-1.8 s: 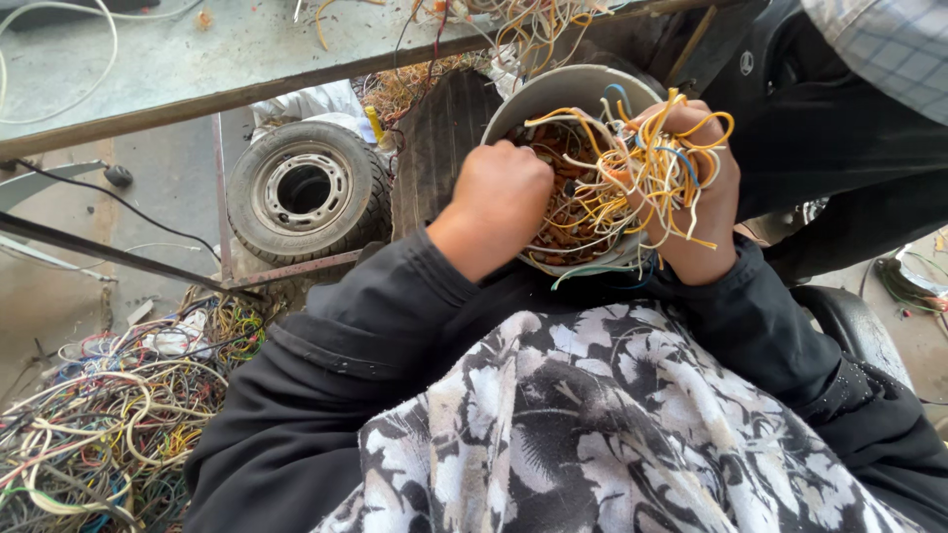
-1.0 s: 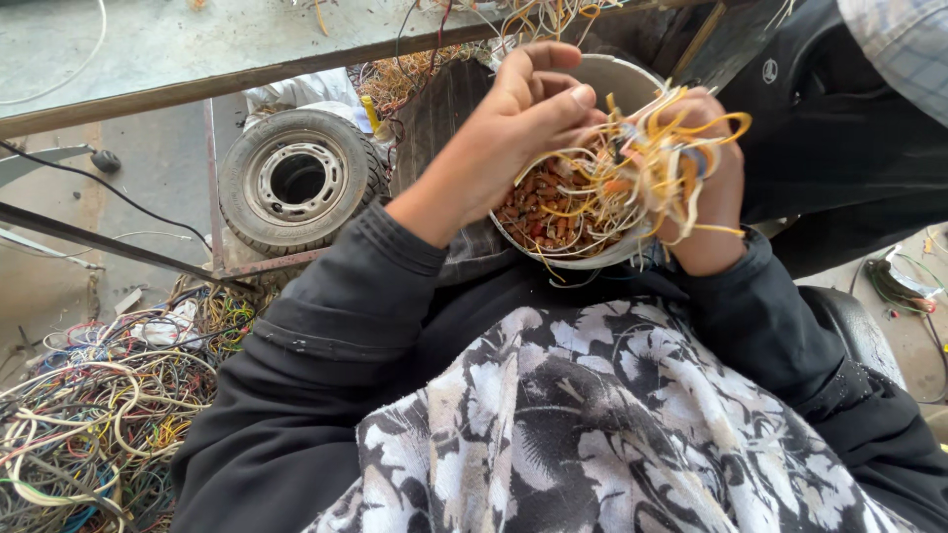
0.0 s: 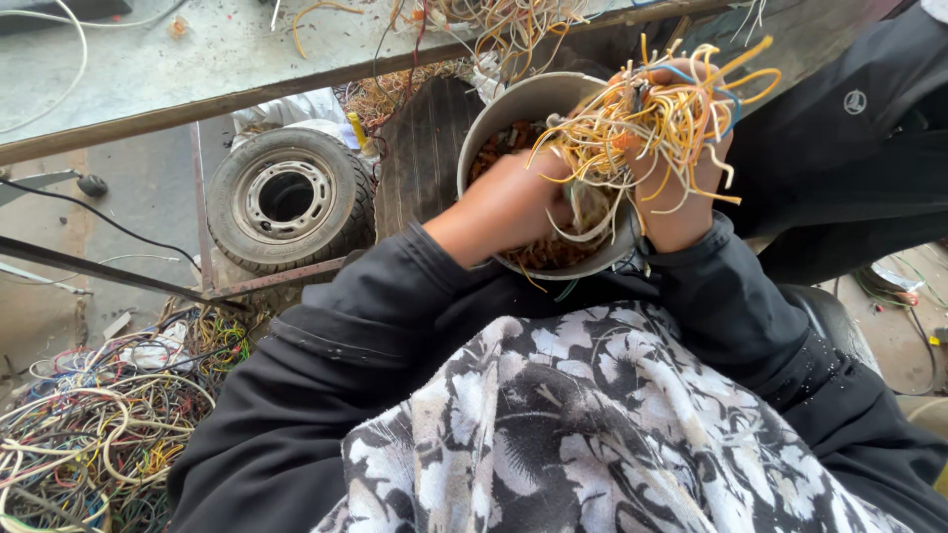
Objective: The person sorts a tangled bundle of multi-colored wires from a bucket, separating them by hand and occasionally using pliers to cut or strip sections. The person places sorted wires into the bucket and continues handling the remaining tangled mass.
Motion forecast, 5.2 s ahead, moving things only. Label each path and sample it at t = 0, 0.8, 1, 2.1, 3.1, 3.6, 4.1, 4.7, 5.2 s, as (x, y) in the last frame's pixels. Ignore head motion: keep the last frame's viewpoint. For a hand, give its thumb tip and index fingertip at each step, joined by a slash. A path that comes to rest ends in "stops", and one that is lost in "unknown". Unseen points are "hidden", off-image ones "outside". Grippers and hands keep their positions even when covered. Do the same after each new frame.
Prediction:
bundle of yellow and white wires: (652, 130) (574, 159) (632, 139) (601, 153) (660, 142) (605, 163) (642, 143) (667, 135) (663, 138)
left hand: (561, 199)/(570, 183) (549, 164)/(567, 115) (511, 119)/(532, 91) (575, 130)/(581, 110) (531, 168)/(537, 167) (556, 144)/(568, 124) (556, 204)/(568, 191) (538, 156)/(548, 163) (543, 191)/(546, 191)
right hand: (618, 140)/(663, 79) (572, 140)/(574, 116) (620, 121)/(638, 88) (575, 179)/(598, 104) (638, 128)/(648, 91) (569, 167)/(585, 106) (601, 153)/(640, 99) (687, 131)/(655, 90) (650, 141)/(664, 87)

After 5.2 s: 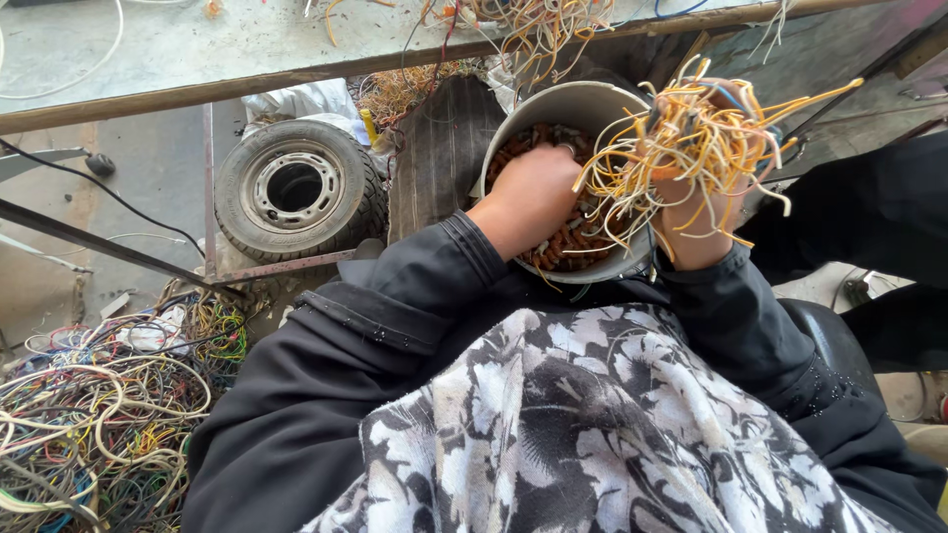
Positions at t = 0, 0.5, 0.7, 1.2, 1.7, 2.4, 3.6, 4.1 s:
bundle of yellow and white wires: (692, 148) (655, 159) (622, 175) (604, 178) (604, 191) (702, 153) (681, 160) (630, 172)
left hand: (561, 194)/(563, 195) (585, 135)/(585, 128) (605, 127)/(609, 115) (572, 124)/(592, 131) (577, 106)/(593, 95) (550, 186)/(553, 186) (567, 167)/(572, 168) (603, 141)/(612, 128)
right hand: (681, 150)/(694, 99) (630, 152)/(653, 111) (592, 179)/(613, 129) (587, 184)/(602, 126) (578, 196)/(598, 154) (677, 160)/(712, 113) (643, 179)/(675, 123) (618, 162)/(626, 119)

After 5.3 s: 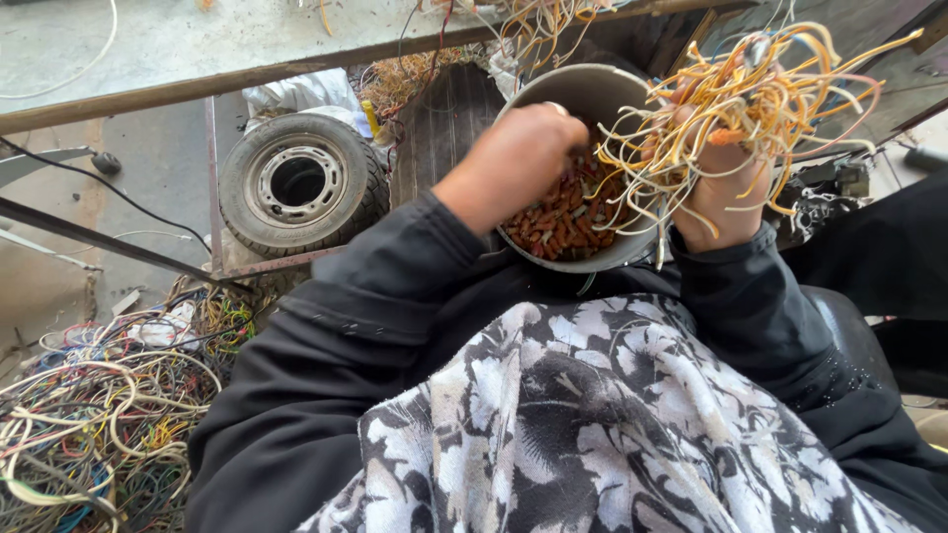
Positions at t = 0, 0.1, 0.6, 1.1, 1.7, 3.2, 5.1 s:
bundle of yellow and white wires: (729, 118) (728, 120) (723, 125) (705, 121) (703, 125) (642, 158) (287, 126)
left hand: (569, 153)/(578, 148) (593, 165)/(602, 165) (580, 167)/(582, 172) (575, 152)/(579, 156) (582, 153)/(592, 151) (681, 240)/(622, 77) (177, 76)/(204, 60)
right hand: (691, 115)/(688, 100) (687, 122)/(697, 98) (678, 127)/(718, 73) (668, 128)/(718, 77) (661, 136)/(708, 79) (672, 122)/(646, 109) (672, 140)/(675, 101)

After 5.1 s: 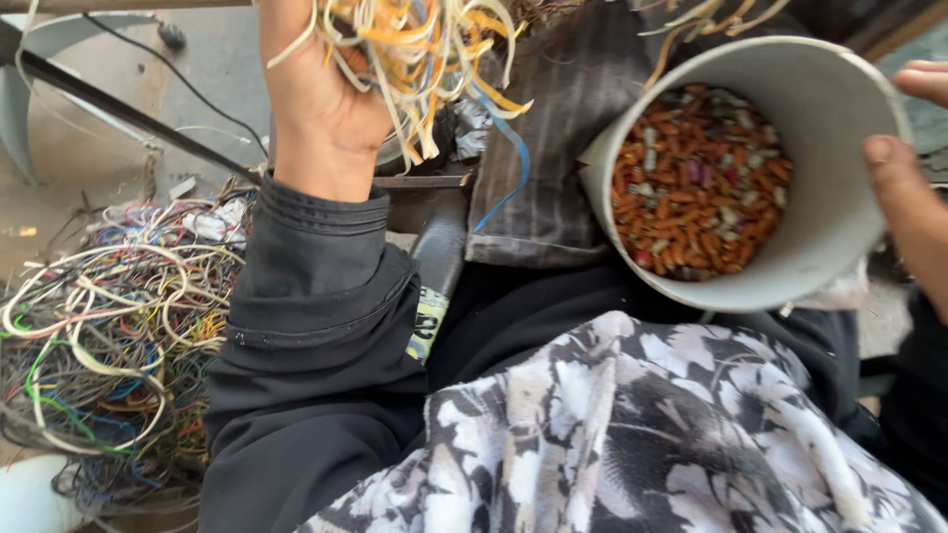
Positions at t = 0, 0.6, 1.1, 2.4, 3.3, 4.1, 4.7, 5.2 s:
bundle of yellow and white wires: (415, 52) (425, 125) hidden hidden hidden hidden hidden hidden
grey bucket of orange connectors: (748, 175) (748, 175) (748, 175) (709, 186) (785, 162) (784, 175) stops
short green wire: (715, 302) (715, 302) (715, 302) (715, 302) (715, 302) (713, 315) (711, 328) (700, 325)
left hand: outside (415, 98)/(423, 95) (451, 87)/(447, 82) (705, 315)/(736, 273) (698, 276)/(743, 258) (721, 337)/(735, 337) (753, 300)/(780, 279) (753, 329)/(769, 311)
right hand: (870, 147)/(896, 98) (794, 212)/(796, 205) (806, 219)/(805, 216) (775, 271)/(793, 252) (770, 274)/(778, 255) (745, 303)/(739, 265) (821, 335)/(793, 308) (776, 331)/(771, 301)

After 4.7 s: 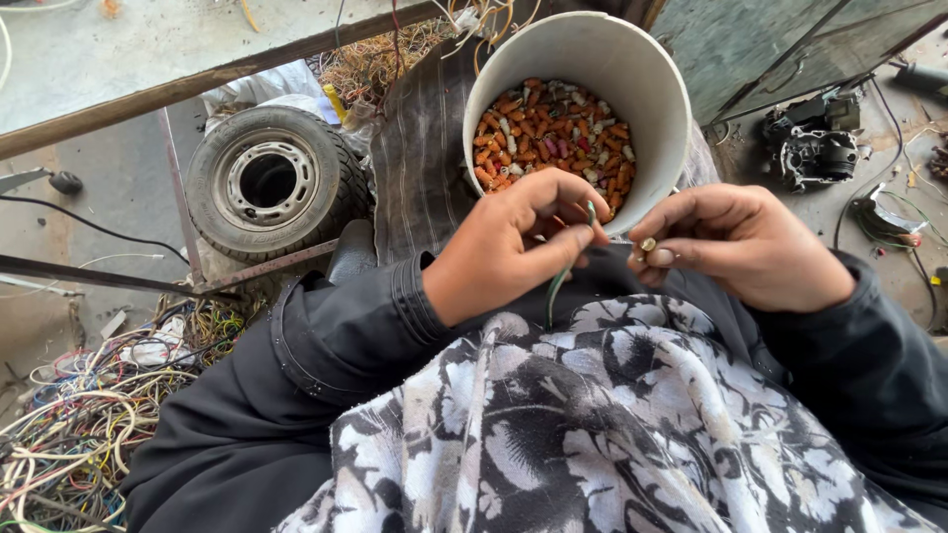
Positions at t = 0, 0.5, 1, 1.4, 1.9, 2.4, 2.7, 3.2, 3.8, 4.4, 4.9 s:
grey bucket of orange connectors: (575, 126) (575, 126) (576, 142) (589, 143) (583, 148) (595, 149) (582, 151) (559, 143) stops
short green wire: (564, 271) (561, 273) (319, 145) hidden hidden hidden hidden hidden hidden hidden hidden
twisted red wire: (396, 37) (396, 37) (396, 37) (396, 37) (403, 53) outside (543, 131) (540, 214) stops
left hand: (582, 235)/(597, 210) (591, 259)/(595, 239) (299, 162)/(288, 153) (296, 223)/(284, 219) (411, 159)/(404, 138) (394, 163)/(450, 96) (578, 318)/(611, 238) (429, 25)/(408, 16) outside outside outside
right hand: (669, 250)/(643, 235) (630, 258)/(618, 234) (628, 205)/(596, 185) (640, 206)/(613, 204) (703, 167)/(710, 129) (680, 217)/(686, 182) (668, 221)/(677, 192) (655, 226)/(658, 187) (645, 214)/(649, 181) (654, 183)/(660, 148) (661, 203)/(662, 174)

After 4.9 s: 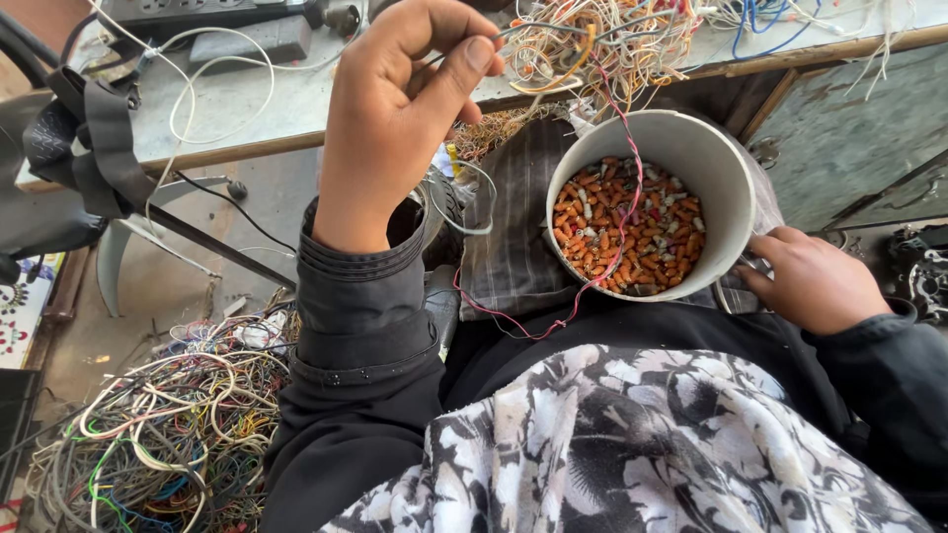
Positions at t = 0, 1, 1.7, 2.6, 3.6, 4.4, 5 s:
small bunch of grey, yellow and white wires: (548, 59) (756, 245) (755, 239) (669, 214) (691, 235) (678, 287) (694, 336)
left hand: (484, 43)/(490, 38) (653, 217)/(665, 218) (649, 211)/(663, 208) (672, 209)/(684, 206) (688, 233)/(695, 227) (696, 283)/(709, 279) (707, 348)/(712, 326)
right hand: (745, 275)/(749, 248) (794, 325)/(755, 283) (779, 343)/(742, 294) (754, 315)/(729, 299) (768, 334)/(754, 310) (754, 314)/(756, 318) (716, 339)/(723, 344)

